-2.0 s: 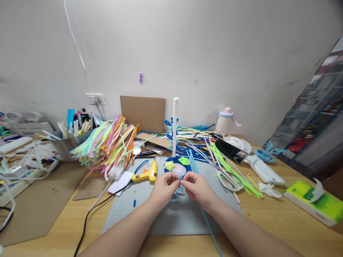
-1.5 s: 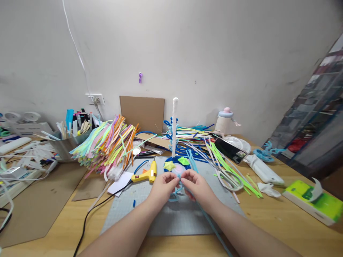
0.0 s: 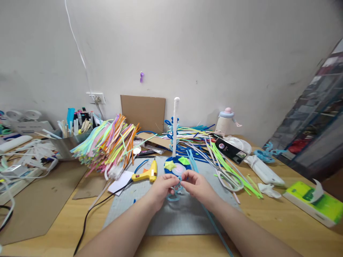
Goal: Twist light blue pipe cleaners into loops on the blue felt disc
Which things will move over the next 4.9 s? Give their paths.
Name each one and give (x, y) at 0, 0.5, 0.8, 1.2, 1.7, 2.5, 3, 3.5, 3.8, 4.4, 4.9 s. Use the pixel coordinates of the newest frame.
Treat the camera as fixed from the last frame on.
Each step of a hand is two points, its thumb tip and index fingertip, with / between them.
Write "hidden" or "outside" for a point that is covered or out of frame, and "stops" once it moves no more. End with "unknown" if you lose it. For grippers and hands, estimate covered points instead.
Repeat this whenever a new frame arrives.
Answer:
right hand: (179, 181)/(182, 180) (185, 188)/(181, 187) (186, 188)/(181, 189) (188, 187)/(182, 187) (188, 185)/(183, 185) (187, 186)/(182, 186) (183, 180)/(183, 183) (188, 182)/(183, 182) (187, 180)/(184, 181) (183, 181)/(184, 185) (189, 184)/(182, 182)

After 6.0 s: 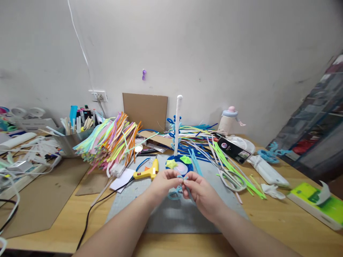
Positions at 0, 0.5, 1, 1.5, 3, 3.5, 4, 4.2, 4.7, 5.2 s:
looped light blue pipe cleaner: (183, 185) (182, 187) (181, 188) (185, 183) (180, 180) (174, 184) (179, 181) stops
left hand: (185, 181)/(182, 182) (183, 180)/(180, 183) (182, 181)/(182, 182) (182, 178)/(183, 181) (175, 177)/(174, 176) (176, 174)/(173, 174) (179, 175)/(179, 176) (180, 176)/(180, 177) (179, 175)/(180, 176) (183, 178)/(182, 177)
right hand: (184, 180)/(186, 182) (183, 178)/(183, 181) (181, 180)/(183, 184) (184, 178)/(185, 180) (182, 179)/(183, 180) (177, 188)/(178, 188) (180, 179)/(181, 181) (181, 177)/(183, 178) stops

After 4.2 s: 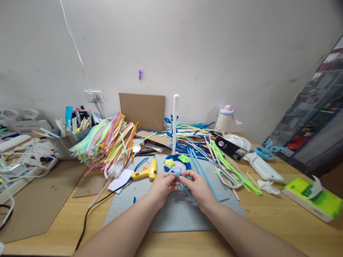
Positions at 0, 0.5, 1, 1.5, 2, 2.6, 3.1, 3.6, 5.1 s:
looped light blue pipe cleaner: (178, 178) (179, 178) (179, 179) (167, 173) (166, 173) (178, 181) (178, 181) (179, 181) (180, 184)
left hand: (178, 175)/(178, 176) (177, 174)/(178, 175) (181, 177)/(180, 176) (167, 165)/(167, 168) (164, 163)/(164, 165) (181, 177)/(182, 178) (181, 177)/(183, 177) (181, 179)/(184, 178) (182, 184)/(178, 186)
right hand: (179, 177)/(182, 177) (179, 175)/(182, 175) (180, 175)/(181, 177) (177, 185)/(178, 186) (175, 187)/(179, 192) (181, 177)/(183, 177) (181, 178)/(181, 180) (180, 177)/(182, 178) (182, 177)/(184, 182)

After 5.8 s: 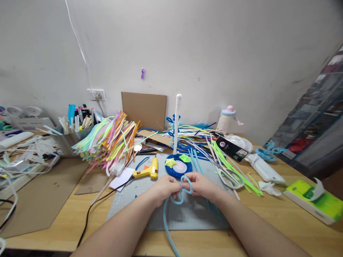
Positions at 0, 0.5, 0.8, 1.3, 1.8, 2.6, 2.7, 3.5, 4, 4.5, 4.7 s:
looped light blue pipe cleaner: (181, 188) (181, 187) (180, 185) (180, 179) (181, 181) stops
right hand: (181, 186)/(185, 187) (181, 185)/(186, 187) (183, 177)/(186, 184) (182, 173)/(184, 179) (186, 169)/(183, 173) (181, 178)/(181, 177) (181, 177)/(181, 178) (182, 178)/(181, 177) (183, 176)/(181, 174) (186, 172)/(181, 169) (186, 172)/(181, 169)

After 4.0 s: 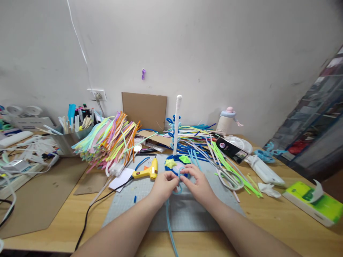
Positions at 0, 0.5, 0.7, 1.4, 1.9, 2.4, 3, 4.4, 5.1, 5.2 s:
right hand: (183, 176)/(181, 174) (186, 173)/(181, 170) (186, 173)/(181, 170) (183, 174)/(183, 175) (188, 168)/(186, 173) (180, 177)/(178, 175) (181, 177)/(180, 178) (180, 179)/(182, 176) (184, 180)/(182, 181) (184, 179)/(183, 181)

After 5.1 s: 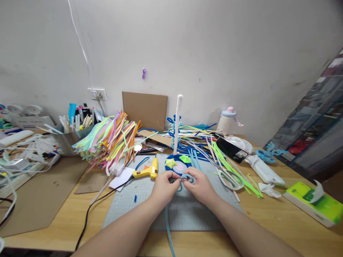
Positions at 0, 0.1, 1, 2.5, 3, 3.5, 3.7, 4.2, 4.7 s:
looped light blue pipe cleaner: (182, 179) (182, 179) (181, 180) (182, 192) (181, 183) (182, 180) (183, 180) (182, 181) (181, 191)
left hand: (181, 180)/(182, 179) (181, 180)/(182, 177) (182, 178)/(178, 182) (182, 193)/(180, 195) (182, 182)/(180, 185) (179, 180)/(180, 183) (179, 182)/(180, 184) (179, 183)/(180, 186) (181, 185)/(180, 188)
right hand: (184, 180)/(183, 181) (185, 179)/(183, 181) (181, 179)/(179, 175) (184, 188)/(187, 194) (189, 171)/(187, 169) (183, 180)/(180, 179) (182, 181)/(181, 180) (182, 181)/(181, 180) (183, 185)/(182, 184)

